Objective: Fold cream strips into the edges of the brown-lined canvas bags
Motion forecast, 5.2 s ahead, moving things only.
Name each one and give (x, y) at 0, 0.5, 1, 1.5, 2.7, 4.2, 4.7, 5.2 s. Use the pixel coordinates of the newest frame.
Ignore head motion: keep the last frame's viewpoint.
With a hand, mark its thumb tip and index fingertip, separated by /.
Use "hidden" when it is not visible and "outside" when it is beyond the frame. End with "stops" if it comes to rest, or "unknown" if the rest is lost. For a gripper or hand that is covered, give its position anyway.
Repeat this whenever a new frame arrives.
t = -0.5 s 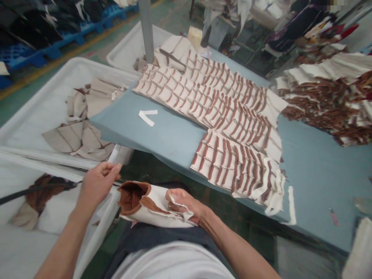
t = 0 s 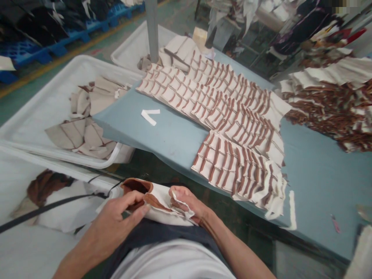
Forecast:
cream canvas bag with brown lining: (156, 203) (159, 200) (162, 188) (158, 188) (160, 188) (145, 165) (154, 167) (157, 178)
cream fabric strip: (181, 205) (182, 204) (181, 207) (166, 176) (161, 172) (152, 171) (170, 182) (173, 184)
left hand: (146, 206)/(148, 208) (147, 203)/(153, 209) (168, 177)/(175, 178) (161, 176)/(170, 173) (150, 160)/(159, 175) (142, 169)/(148, 179) (150, 166)/(155, 176) unknown
right hand: (173, 192)/(175, 201) (176, 187)/(177, 197) (178, 185)/(184, 192) (163, 166)/(167, 172) (160, 166)/(166, 171) (149, 169)/(159, 171) (149, 159)/(162, 170) (148, 158)/(166, 169)

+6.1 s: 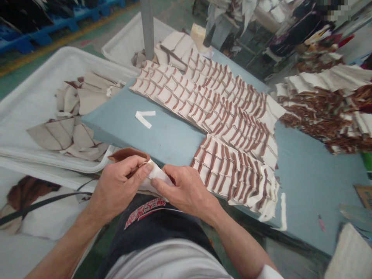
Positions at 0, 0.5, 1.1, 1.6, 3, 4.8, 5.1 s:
cream canvas bag with brown lining: (145, 177) (149, 189) (160, 198) (159, 206) (167, 212) (160, 252) (162, 259)
cream fabric strip: (159, 177) (158, 180) (166, 196) (160, 203) (169, 217) outside outside
left hand: (151, 165)/(146, 177) (138, 161)/(142, 166) (159, 173)/(158, 183) (147, 182)/(147, 186) (144, 197)/(153, 183) unknown
right hand: (151, 183)/(171, 189) (167, 198)/(185, 213) (186, 179)/(173, 159) (153, 188)/(161, 184) (166, 200)/(172, 201) outside/(175, 247) (163, 269)/(171, 230)

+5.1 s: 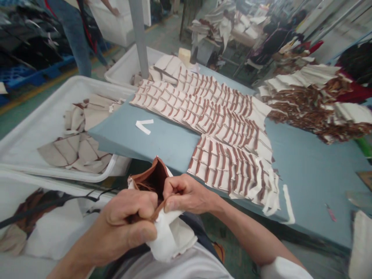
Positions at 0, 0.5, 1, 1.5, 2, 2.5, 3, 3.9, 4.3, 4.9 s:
cream canvas bag with brown lining: (160, 209) (159, 198) (167, 194) (163, 188) (162, 197) (163, 197) (164, 203) stops
cream fabric strip: (164, 236) (168, 235) (195, 180) hidden hidden hidden hidden hidden hidden hidden
left hand: (160, 231)/(131, 232) (168, 227)/(133, 218) (142, 181)/(140, 191) (149, 175)/(152, 183) (149, 178)/(157, 185) (151, 175)/(157, 185) (153, 183)/(146, 195) (146, 186)/(153, 199) (148, 184)/(153, 200) (153, 186)/(144, 201)
right hand: (161, 214)/(169, 204) (135, 225)/(170, 209) (179, 157)/(187, 169) (158, 186)/(168, 169) (154, 181)/(163, 179) (156, 175)/(164, 176) (149, 186)/(162, 181) (161, 188)/(160, 189) (160, 183)/(163, 193) (169, 172)/(167, 184)

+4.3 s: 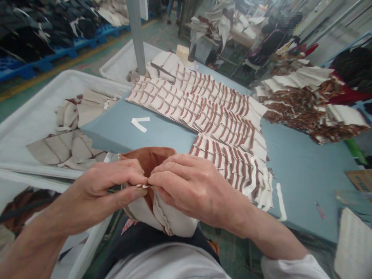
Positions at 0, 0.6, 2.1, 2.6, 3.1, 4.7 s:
cream canvas bag with brown lining: (158, 200) (160, 201) (155, 178) (157, 177) (159, 176) (158, 168)
left hand: (142, 182)/(146, 199) (147, 185)/(137, 200) (144, 154)/(145, 170) (127, 170)/(148, 177) unknown
right hand: (153, 181)/(157, 192) (163, 170)/(161, 182) (156, 161)/(160, 165) (152, 164)/(159, 168) (159, 160)/(151, 165) (165, 162)/(168, 172)

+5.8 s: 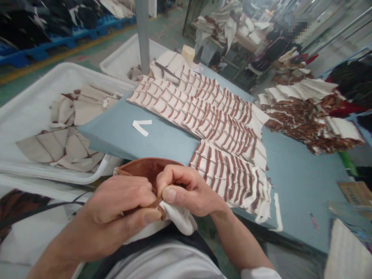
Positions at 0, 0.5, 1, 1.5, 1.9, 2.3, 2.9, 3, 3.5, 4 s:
cream canvas bag with brown lining: (158, 200) (154, 192) (166, 183) (163, 182) (157, 188) (155, 188) (140, 205) stops
right hand: (154, 207)/(162, 198) (139, 194)/(168, 201) (174, 171)/(182, 177) (182, 152)/(184, 159) (165, 177)/(171, 169) (164, 163)/(172, 166) (138, 188)/(162, 173) (140, 188)/(162, 174) (144, 181)/(161, 175) (147, 178)/(159, 181)

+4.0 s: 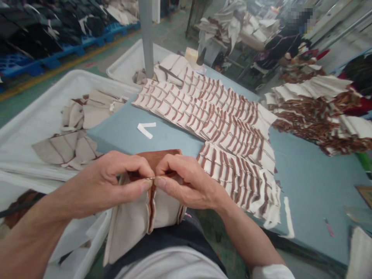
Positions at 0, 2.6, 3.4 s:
cream canvas bag with brown lining: (146, 208) (157, 212) (157, 203)
left hand: (148, 177)/(144, 192) (149, 196)/(153, 186) (129, 200)/(160, 193)
right hand: (152, 182)/(163, 185) (149, 221)/(167, 206) (155, 193)/(164, 194)

